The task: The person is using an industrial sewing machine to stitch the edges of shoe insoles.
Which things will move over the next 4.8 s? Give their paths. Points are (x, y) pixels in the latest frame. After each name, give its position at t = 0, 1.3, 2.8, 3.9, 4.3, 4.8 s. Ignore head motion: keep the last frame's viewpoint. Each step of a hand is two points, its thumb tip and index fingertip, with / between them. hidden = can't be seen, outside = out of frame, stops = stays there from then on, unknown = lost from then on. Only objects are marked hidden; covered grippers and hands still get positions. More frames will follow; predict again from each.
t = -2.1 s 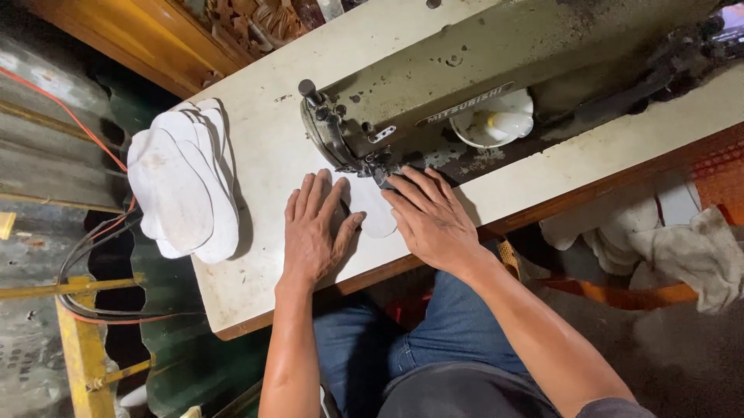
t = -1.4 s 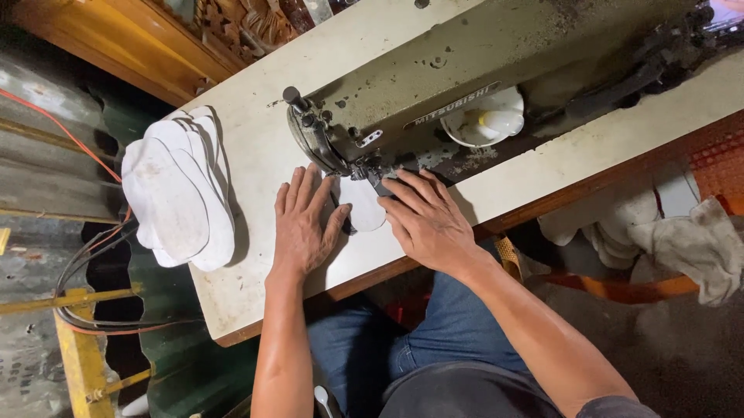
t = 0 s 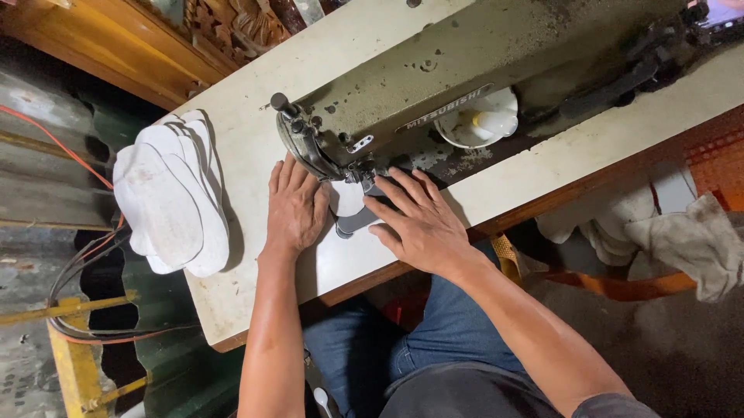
white fabric insole: (337, 186) (302, 161) (326, 218) (355, 227) (354, 224) (350, 218)
left hand: (324, 187)/(324, 160) (316, 187)/(309, 164) (350, 260)/(327, 237) (390, 290)/(370, 260) (383, 287)/(363, 258) (370, 280)/(356, 252)
right hand: (370, 229)/(368, 204) (368, 228)/(364, 199) (371, 228)/(364, 200) (388, 219)/(371, 200) stops

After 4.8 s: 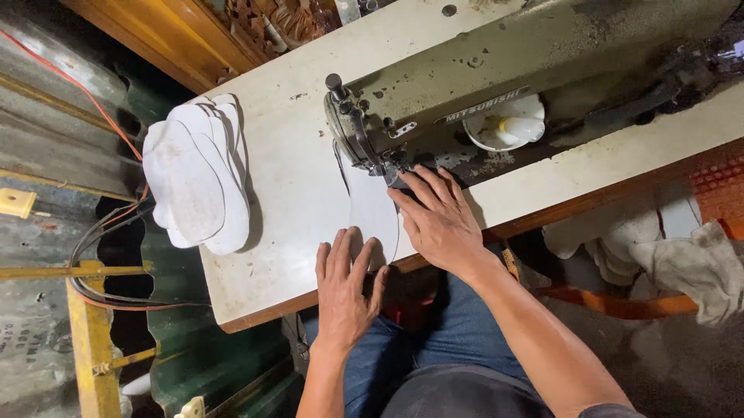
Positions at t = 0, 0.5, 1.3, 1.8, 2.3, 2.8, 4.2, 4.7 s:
white fabric insole: (370, 207) (368, 199) (363, 189) (360, 183) (361, 186) (353, 170) (324, 168) (325, 193)
left hand: (384, 268)/(373, 240) (382, 259)/(369, 233) (363, 236)/(356, 216) (336, 168)/(341, 143) (347, 169)/(345, 153) (347, 170)/(345, 150) (342, 198)/(331, 176) (348, 222)/(334, 198)

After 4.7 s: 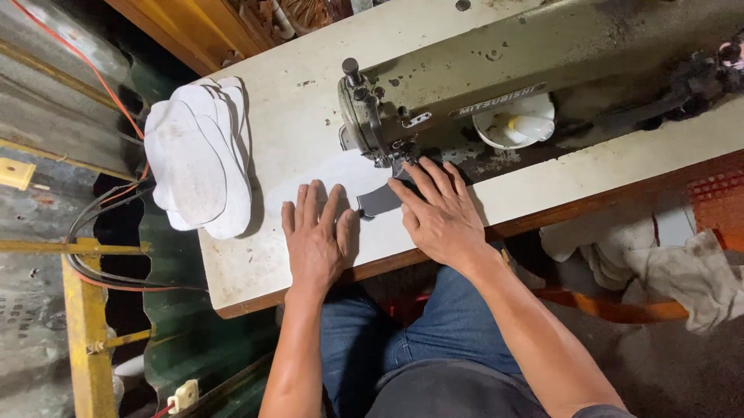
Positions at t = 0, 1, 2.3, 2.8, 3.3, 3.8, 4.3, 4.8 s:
white fabric insole: (331, 182) (367, 210) (384, 194) (398, 192) (388, 186) (377, 178) (369, 172) (357, 160)
left hand: (353, 212)/(339, 188) (399, 273)/(383, 246) (417, 256)/(405, 232) (429, 246)/(413, 228) (413, 232)/(398, 219) (399, 222)/(388, 208) (386, 213)/(376, 197) (388, 205)/(361, 180)
right hand: (408, 207)/(389, 182) (414, 206)/(396, 183) (428, 216)/(414, 204) (534, 265)/(537, 245) (564, 243)/(577, 244) (554, 259)/(595, 265) (580, 264)/(587, 266) (564, 255)/(570, 260)

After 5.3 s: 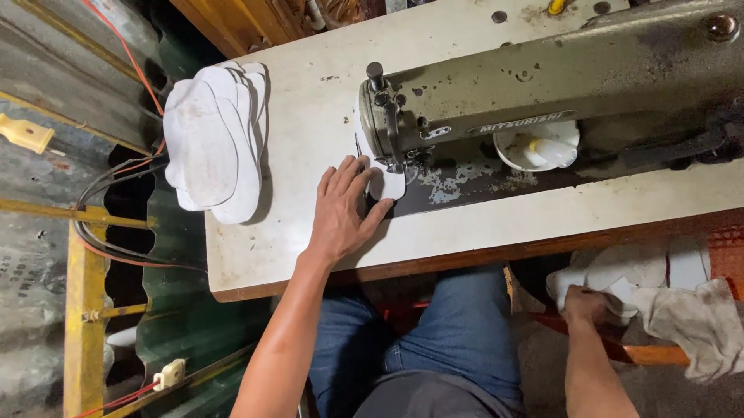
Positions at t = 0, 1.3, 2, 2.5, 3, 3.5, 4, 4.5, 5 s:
white fabric insole: (372, 156) (368, 126) (368, 120) (366, 115) (362, 114) (351, 123) (341, 116) (210, 128) (201, 138)
white fabric insole: (591, 279) (411, 273) (409, 254) (407, 249) (402, 242) (394, 237) (399, 229) (397, 222) (392, 215)
left hand: (389, 201)/(375, 171) (376, 190)/(375, 162) (373, 187)/(376, 163) (377, 186)/(378, 164) (368, 182)/(364, 166) (354, 177)/(339, 165) (322, 181)/(318, 172) (192, 194)/(154, 182) (365, 215)/(364, 193)
right hand: (576, 290)/(581, 296) (431, 304)/(433, 266) (429, 282)/(417, 271) (424, 275)/(421, 255) (418, 269)/(415, 247) (402, 309)/(403, 268) (414, 238)/(412, 207) (422, 241)/(414, 208) (414, 236)/(415, 199)

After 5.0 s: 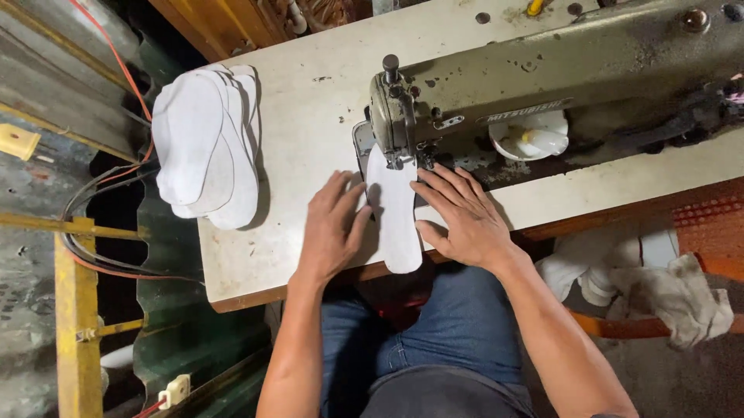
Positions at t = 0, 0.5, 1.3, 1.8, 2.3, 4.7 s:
white fabric insole: (394, 207) (395, 202) (402, 196) (402, 195) (401, 186) (365, 138)
left hand: (368, 208)/(365, 187) (379, 211)/(374, 189) (411, 263)/(389, 202) (407, 248)/(388, 200) (425, 225)/(383, 195) (397, 190)/(366, 156)
right hand: (417, 226)/(415, 190) (418, 213)/(416, 179) (427, 209)/(424, 184) (475, 227)/(469, 208) (647, 193)/(637, 179) unknown

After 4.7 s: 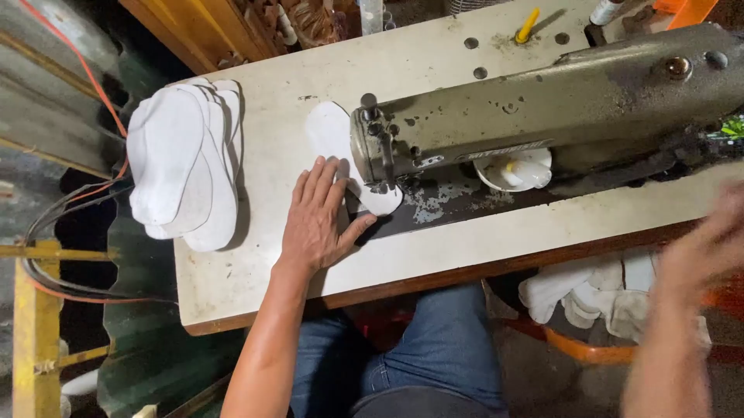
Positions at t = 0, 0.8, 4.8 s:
white fabric insole: (348, 163) (340, 219) (372, 243)
left hand: (379, 218)/(349, 180) (377, 250)/(351, 220) (385, 304)/(363, 275)

